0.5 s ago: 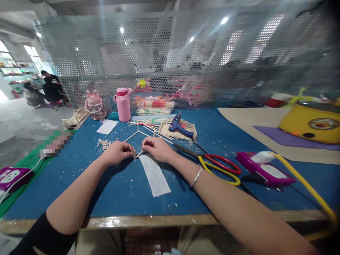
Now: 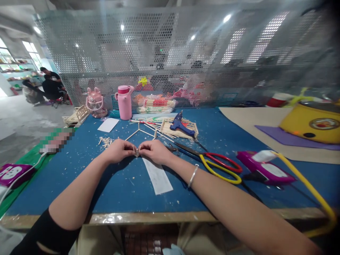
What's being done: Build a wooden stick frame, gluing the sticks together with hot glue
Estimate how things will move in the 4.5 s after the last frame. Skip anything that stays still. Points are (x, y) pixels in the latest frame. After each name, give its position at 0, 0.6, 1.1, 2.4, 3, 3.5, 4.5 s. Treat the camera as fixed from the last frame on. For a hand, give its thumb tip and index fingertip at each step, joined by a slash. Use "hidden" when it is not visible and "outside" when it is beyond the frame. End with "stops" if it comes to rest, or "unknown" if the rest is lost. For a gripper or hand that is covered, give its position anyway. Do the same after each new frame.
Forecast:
left hand: (136, 153)/(138, 154) (138, 154)/(136, 154) (137, 154)/(136, 153) (136, 150)/(138, 143) (136, 150)/(139, 139) (137, 153)/(140, 150) (138, 154)/(137, 153)
right hand: (140, 152)/(138, 154) (139, 152)/(139, 154) (143, 147)/(142, 149) (141, 150)/(140, 153) (140, 150)/(138, 154) stops

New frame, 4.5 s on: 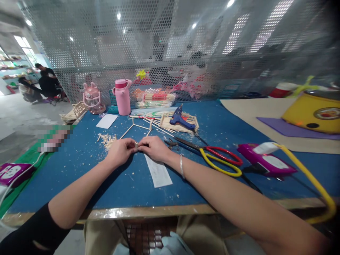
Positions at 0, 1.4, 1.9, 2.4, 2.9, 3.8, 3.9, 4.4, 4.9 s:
left hand: (138, 149)/(137, 148) (136, 144)/(140, 143) (135, 147)/(139, 140) (138, 147)/(139, 146) (138, 147)/(138, 147) (139, 148)/(139, 143) (138, 148)/(139, 142) (138, 148)/(139, 146) (137, 148)/(138, 139)
right hand: (138, 148)/(136, 150) (134, 148)/(137, 150) (136, 149)/(138, 151) (135, 149)/(138, 152) (148, 141)/(143, 141) (138, 148)/(137, 151) stops

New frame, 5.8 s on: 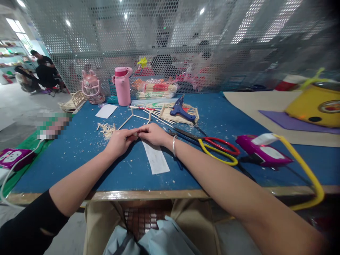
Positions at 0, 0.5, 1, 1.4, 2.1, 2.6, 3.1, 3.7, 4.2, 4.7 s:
left hand: (135, 137)/(140, 131) (135, 137)/(141, 130) (137, 136)/(141, 130) (126, 128)/(134, 125) (150, 150)/(143, 150) stops
right hand: (139, 135)/(134, 137) (137, 136)/(138, 138) (153, 140)/(153, 143) (152, 143)/(154, 146) (153, 143)/(157, 147) (150, 143)/(155, 146) (150, 143)/(153, 145) (151, 143)/(153, 147) stops

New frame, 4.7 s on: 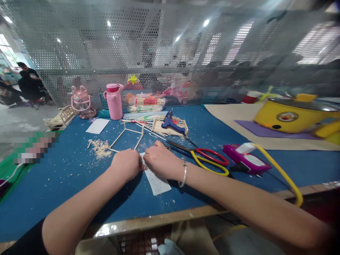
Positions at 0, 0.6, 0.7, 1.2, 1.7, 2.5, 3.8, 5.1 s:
left hand: (144, 166)/(137, 164) (152, 156)/(146, 164) (152, 152)/(150, 163) (150, 160)/(147, 155) (149, 172)/(142, 162) (149, 171)/(142, 163) (144, 147)/(146, 137) (148, 167)/(142, 141)
right hand: (148, 160)/(149, 163) (147, 151)/(147, 154) (148, 151)/(148, 154) (151, 150)/(150, 153) (146, 160)/(150, 161) (150, 157)/(151, 160) (147, 151)/(144, 152) (147, 155)/(149, 158)

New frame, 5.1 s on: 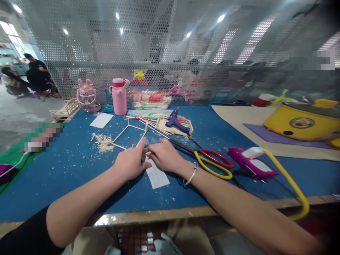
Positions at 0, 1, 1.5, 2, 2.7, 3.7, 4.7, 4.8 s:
short wooden stick: (148, 154) (154, 142) (156, 145) (158, 133) (134, 146) stops
left hand: (149, 164)/(145, 139) (151, 163)/(147, 142) (151, 152)/(156, 155) (134, 133)/(136, 132) (131, 148)/(133, 142) (132, 149)/(133, 151) (131, 152)/(131, 154) (131, 152)/(132, 154)
right hand: (149, 153)/(150, 156) (149, 144)/(149, 148) (155, 142)/(154, 147) (157, 137)/(155, 139) (135, 148)/(135, 148) (134, 150)/(133, 152) stops

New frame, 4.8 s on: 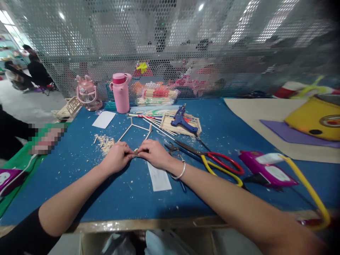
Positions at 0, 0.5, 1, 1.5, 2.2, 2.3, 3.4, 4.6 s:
short wooden stick: (136, 151) (135, 151) (136, 151) (136, 151) (135, 151) (136, 151) (122, 140) (134, 151)
left hand: (135, 154)/(135, 157) (133, 153)/(135, 157) (134, 154)/(136, 155) (133, 155)/(136, 156) (133, 153)/(132, 159) (133, 154)/(133, 159) (127, 144)/(128, 145) (133, 152)/(138, 152)

